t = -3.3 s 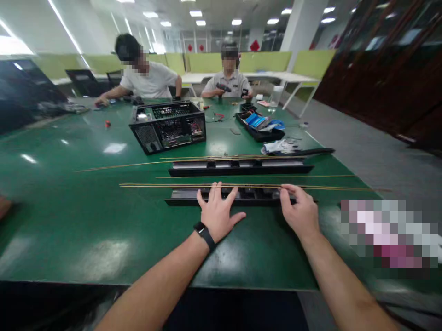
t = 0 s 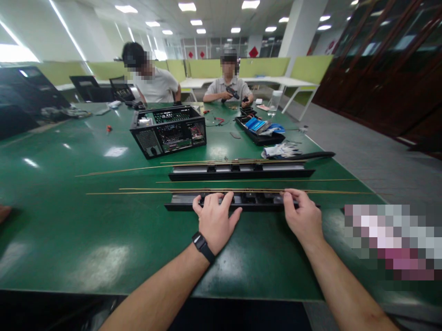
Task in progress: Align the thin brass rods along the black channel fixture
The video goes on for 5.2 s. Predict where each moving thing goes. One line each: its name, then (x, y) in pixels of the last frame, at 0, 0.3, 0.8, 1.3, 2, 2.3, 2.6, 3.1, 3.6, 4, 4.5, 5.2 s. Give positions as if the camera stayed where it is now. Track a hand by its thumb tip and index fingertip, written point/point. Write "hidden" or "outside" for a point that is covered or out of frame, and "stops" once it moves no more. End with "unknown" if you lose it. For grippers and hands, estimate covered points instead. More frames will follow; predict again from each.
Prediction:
long thin brass rod: (231, 192) (229, 193) (226, 191) (222, 192) (214, 191) (211, 189) (211, 190) (216, 191) (214, 192) (212, 192) stops
left hand: (237, 206)/(233, 194) (233, 201)/(230, 187) (231, 198)/(231, 187) (232, 198)/(231, 187) (233, 199)/(232, 187) (234, 199)/(231, 186) (234, 199)/(232, 186) (231, 198)/(232, 187) (229, 197)/(231, 191) unknown
right hand: (285, 195)/(284, 192) (283, 194)/(282, 191) (287, 193)/(285, 190) (283, 194)/(282, 190) (280, 196)/(280, 192) (275, 200)/(277, 193) (281, 196)/(281, 192) (277, 197)/(278, 191) (280, 196)/(281, 191) (273, 200)/(275, 191) (273, 200)/(274, 191) (277, 198)/(278, 190)

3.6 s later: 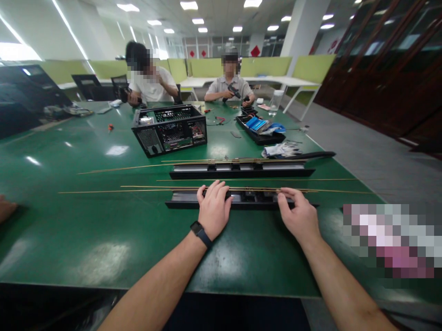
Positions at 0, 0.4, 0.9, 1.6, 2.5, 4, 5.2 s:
right hand: (280, 194)/(280, 190) (273, 199)/(275, 189) (273, 198)/(274, 190) (277, 196)/(277, 189) (276, 197)/(275, 189) (288, 193)/(283, 190) (292, 192)/(286, 190)

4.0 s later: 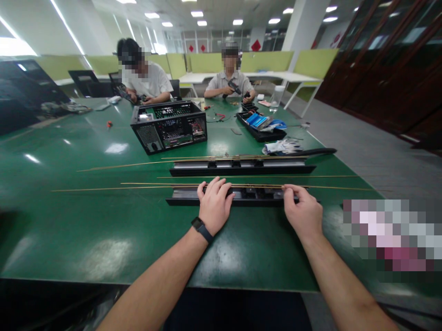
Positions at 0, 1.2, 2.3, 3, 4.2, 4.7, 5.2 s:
long thin brass rod: (212, 188) (220, 187) (228, 187) (235, 187) (246, 187) (251, 187) (255, 187)
right hand: (288, 190)/(284, 187) (293, 189)/(287, 187) (294, 189)/(290, 187) (295, 188)/(293, 186) (286, 190)/(285, 187) (286, 190)/(285, 187) (289, 190)/(289, 187)

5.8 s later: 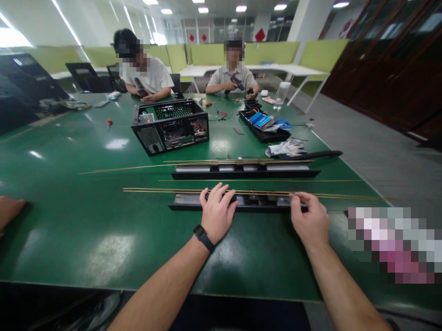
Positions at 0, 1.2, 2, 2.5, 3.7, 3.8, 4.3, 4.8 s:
long thin brass rod: (259, 194) (258, 193) (258, 194) (257, 194) (256, 195) (256, 197) (254, 204) (254, 196)

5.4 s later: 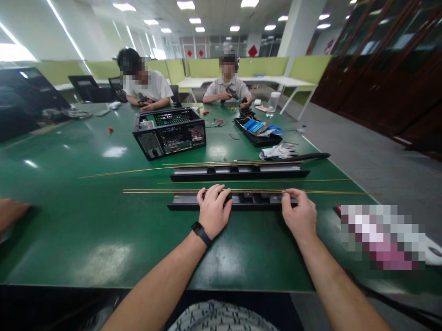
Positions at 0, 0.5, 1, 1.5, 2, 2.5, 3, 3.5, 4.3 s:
long thin brass rod: (251, 192) (254, 192) (255, 192) (253, 192) (245, 192) (242, 194) (241, 194) (237, 193) (228, 193)
right hand: (286, 194)/(286, 191) (292, 192)/(295, 191) (297, 193)/(298, 192) (287, 193)/(287, 191) (280, 196)/(281, 191) (284, 195)/(285, 193) (286, 194)/(287, 192) (284, 195)/(285, 192) (279, 196)/(280, 192)

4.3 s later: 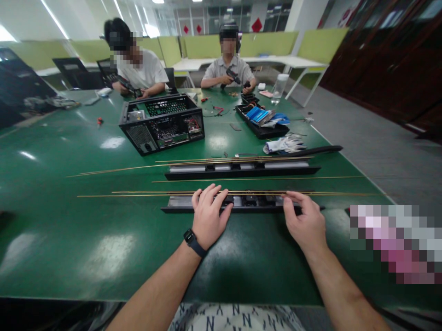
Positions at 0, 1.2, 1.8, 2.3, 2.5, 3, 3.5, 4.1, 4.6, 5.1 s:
long thin brass rod: (229, 194) (223, 194) (222, 194) (220, 194) (219, 194) (218, 195) (217, 195) stops

